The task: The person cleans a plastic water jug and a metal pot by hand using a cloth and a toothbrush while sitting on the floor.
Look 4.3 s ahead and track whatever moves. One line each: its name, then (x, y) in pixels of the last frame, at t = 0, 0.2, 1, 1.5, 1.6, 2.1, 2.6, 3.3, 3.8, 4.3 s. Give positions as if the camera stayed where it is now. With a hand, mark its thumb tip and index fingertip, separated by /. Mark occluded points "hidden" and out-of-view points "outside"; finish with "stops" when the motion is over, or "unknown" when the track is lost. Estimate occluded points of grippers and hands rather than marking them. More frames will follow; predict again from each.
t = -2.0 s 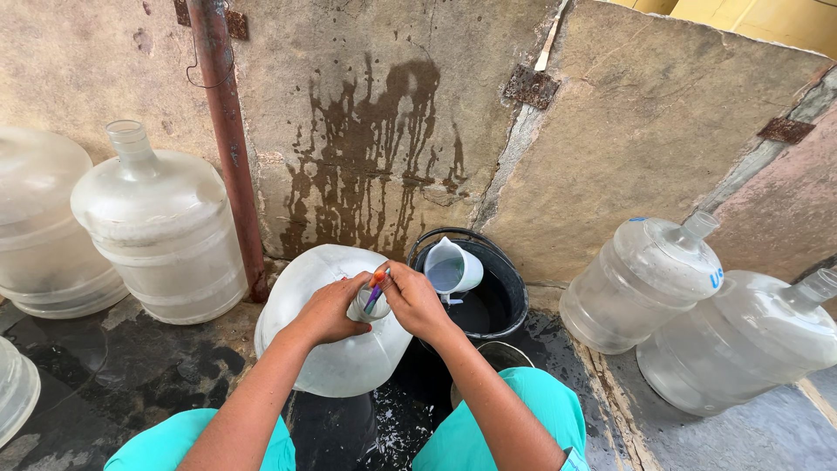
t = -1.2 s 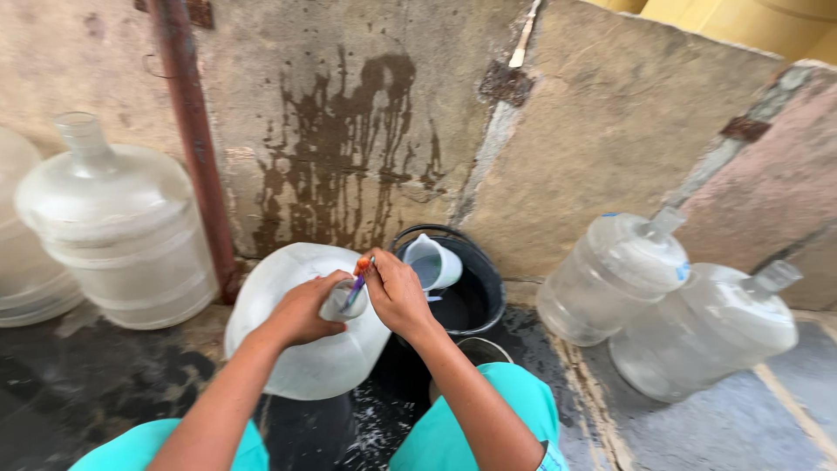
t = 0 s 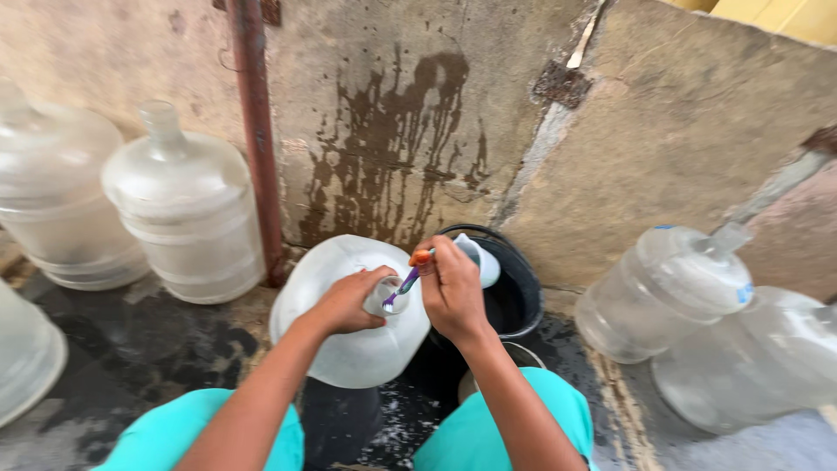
large translucent plastic water jug: (351, 311) (351, 309) (356, 313) (363, 307) stops
purple and teal toothbrush: (409, 279) (405, 285) (398, 286) (396, 287) (396, 286) (396, 287) (420, 271) (410, 275) (428, 276) (424, 279)
left hand: (383, 324)/(395, 279) (384, 325)/(395, 278) (394, 325)/(401, 271) (386, 325)/(395, 265) (385, 324)/(394, 267) (386, 321)/(394, 266) (383, 321)/(393, 273) (383, 319)/(394, 273) (384, 324)/(398, 276) (401, 324)/(396, 278)
right hand: (422, 257)/(421, 261) (415, 269)/(413, 267) (407, 270)/(405, 272) (403, 272)/(402, 274) (402, 271)/(403, 274) (402, 271)/(403, 275) (439, 250)/(436, 254) (425, 259)/(420, 263) (448, 257)/(438, 258) (441, 269)/(436, 264)

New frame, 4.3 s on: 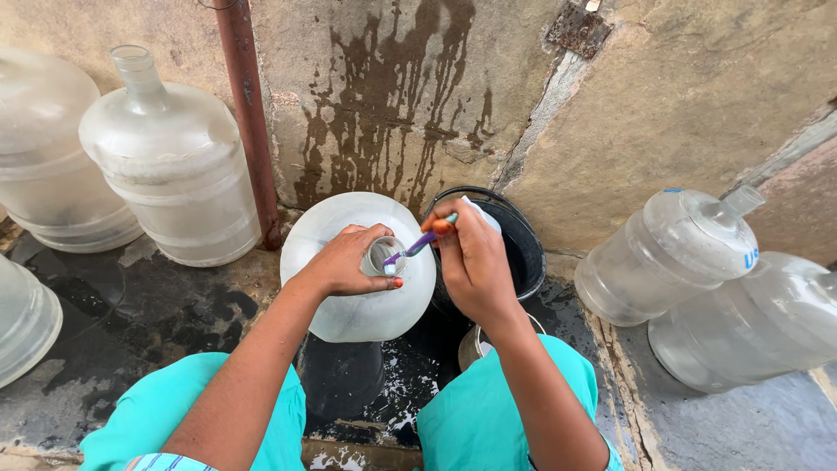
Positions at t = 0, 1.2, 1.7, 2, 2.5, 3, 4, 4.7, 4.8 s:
purple and teal toothbrush: (421, 242) (414, 242) (415, 235) (398, 244) (395, 250) (395, 251) (413, 247) (397, 253) (402, 248)
left hand: (397, 288)/(392, 242) (374, 297)/(390, 250) (392, 289)/(384, 225) (386, 281)/(385, 233) (385, 290)/(392, 239) (405, 291)/(393, 232) (390, 294)/(394, 242) (388, 284)/(385, 233) (385, 282)/(383, 236)
right hand: (439, 231)/(434, 226) (430, 221)/(421, 224) (433, 213)/(426, 215) (408, 234)/(401, 231) (400, 233)/(397, 232) (399, 234)/(400, 233) (425, 227)/(421, 229) (402, 240)/(401, 237) (411, 236)/(407, 233)

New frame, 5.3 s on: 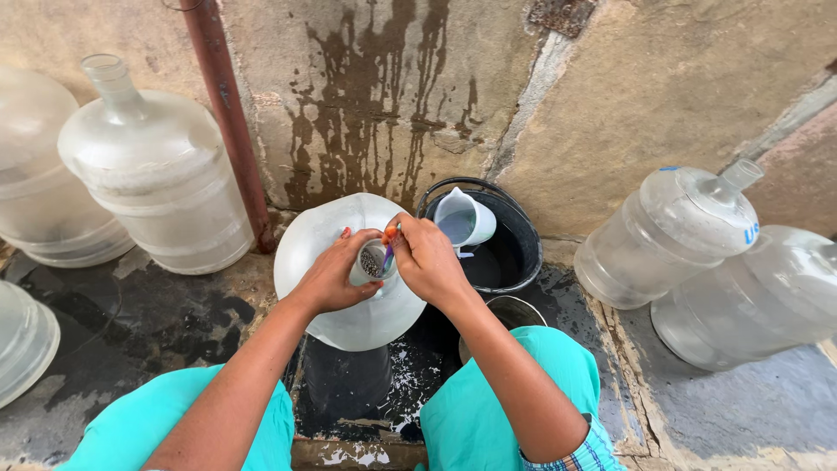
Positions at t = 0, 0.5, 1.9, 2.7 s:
large translucent plastic water jug: (352, 271) (353, 275) (363, 268) (337, 248)
purple and teal toothbrush: (390, 251) (373, 255) (413, 278) (488, 324)
left hand: (378, 289)/(379, 238) (364, 291)/(380, 237) (394, 300)/(410, 254) (358, 266)/(355, 216)
right hand: (395, 235)/(393, 234) (380, 247)/(376, 242) (425, 285)/(420, 277) (504, 316)/(499, 310)

